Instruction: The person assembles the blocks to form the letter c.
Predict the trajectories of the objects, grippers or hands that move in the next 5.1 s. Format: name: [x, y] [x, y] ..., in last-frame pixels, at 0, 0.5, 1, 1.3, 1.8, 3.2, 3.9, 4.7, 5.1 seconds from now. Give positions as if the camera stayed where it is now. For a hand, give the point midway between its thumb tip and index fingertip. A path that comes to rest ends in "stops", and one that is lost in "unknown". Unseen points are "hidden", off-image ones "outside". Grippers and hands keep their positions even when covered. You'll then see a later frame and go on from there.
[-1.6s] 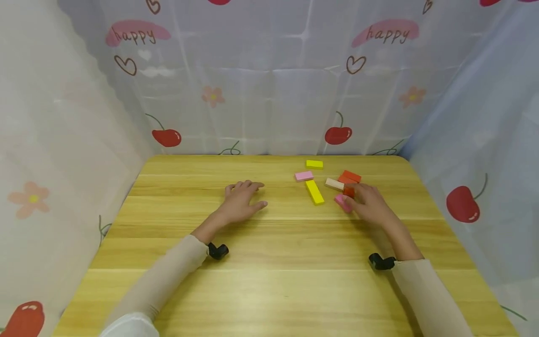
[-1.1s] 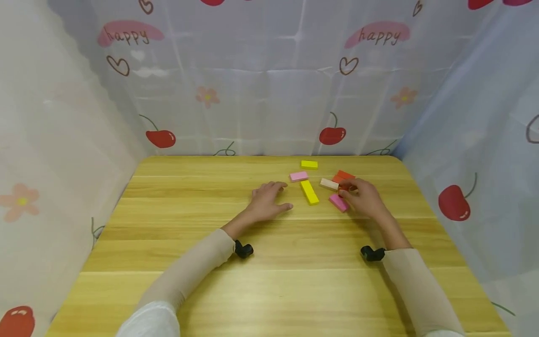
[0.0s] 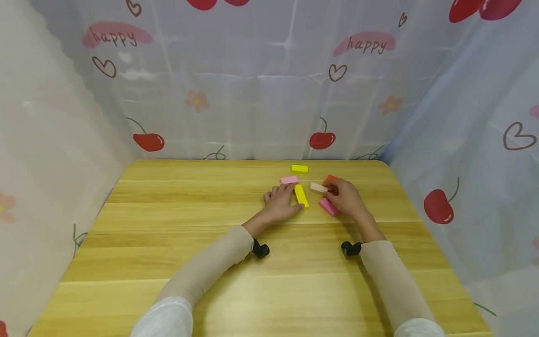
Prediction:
long yellow block: [302, 196] [302, 196] [302, 197] [301, 199] [297, 201] [271, 199] [250, 199] [226, 204] [222, 207]
natural wood block: [318, 188] [317, 187] [316, 188] [316, 188] [315, 188] [297, 187] [281, 188] [269, 189] [263, 190]
left hand: [303, 193] [307, 196] [307, 198] [306, 201] [302, 201] [276, 200] [255, 200] [232, 206] [227, 209]
right hand: [326, 190] [325, 190] [324, 190] [322, 190] [320, 191] [302, 189] [287, 189] [274, 191] [269, 191]

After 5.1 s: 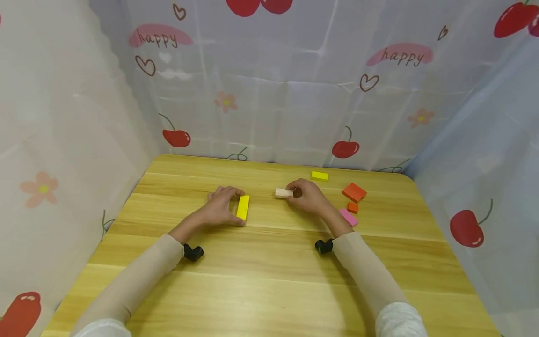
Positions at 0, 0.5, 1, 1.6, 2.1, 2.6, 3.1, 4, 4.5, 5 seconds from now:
natural wood block: [284, 194] [277, 194] [274, 195] [269, 194] [263, 194] [258, 190] [253, 190] [249, 189] stops
right hand: [289, 195] [283, 195] [279, 194] [274, 195] [268, 194] [263, 190] [259, 188] [255, 188] stops

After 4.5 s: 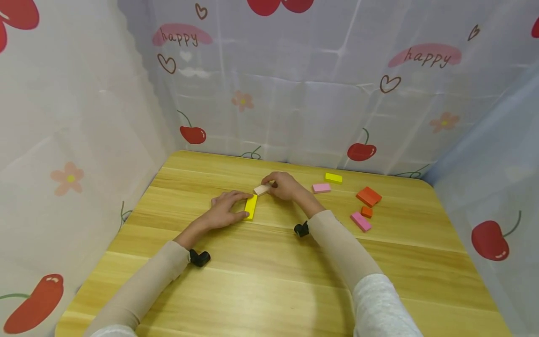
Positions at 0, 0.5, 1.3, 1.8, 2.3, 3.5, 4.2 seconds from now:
right hand: [267, 187] [269, 184] [299, 184] [323, 184] [327, 188] [328, 184] [322, 184]

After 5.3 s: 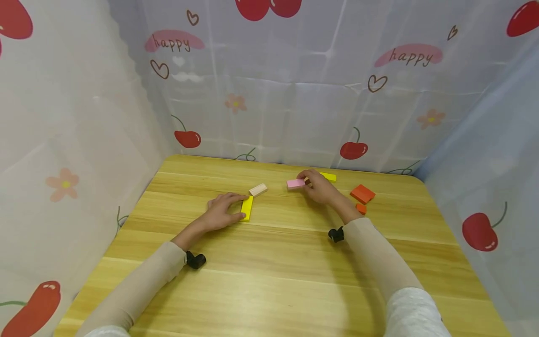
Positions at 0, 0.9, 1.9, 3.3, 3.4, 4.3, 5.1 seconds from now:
light pink block: [296, 183] [285, 184] [279, 185] stops
right hand: [303, 183] [292, 182] [285, 183] [281, 185] [281, 185] [297, 177] [328, 174]

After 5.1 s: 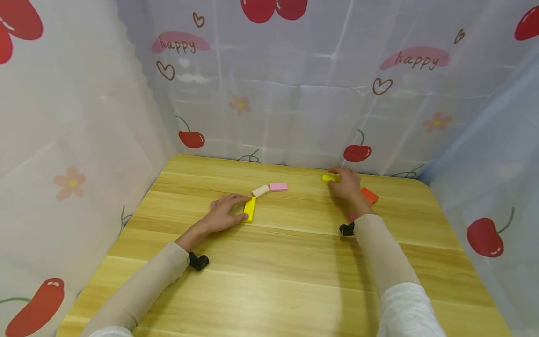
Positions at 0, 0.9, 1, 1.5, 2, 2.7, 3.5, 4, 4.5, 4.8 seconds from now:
short yellow block: [330, 178] [330, 179] [331, 180] [331, 180] [327, 176] [322, 178] [314, 184] [308, 187] [304, 188] [302, 188]
right hand: [332, 177] [338, 181] [338, 182] [340, 182] [336, 178] [331, 179] [322, 186] [317, 188] [312, 189] [311, 189]

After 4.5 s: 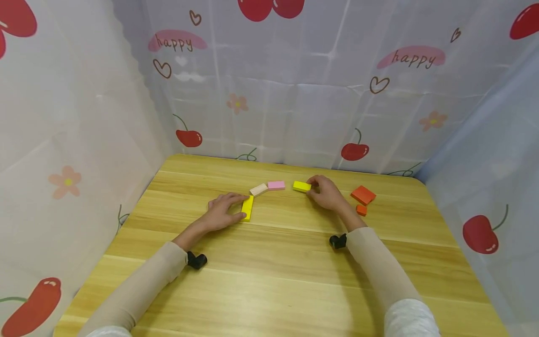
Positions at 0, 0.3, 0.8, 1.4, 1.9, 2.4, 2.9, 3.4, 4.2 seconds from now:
right hand: [310, 187] [308, 188] [305, 188] [304, 188] [302, 187] [302, 187] [306, 189] [329, 193] [360, 216]

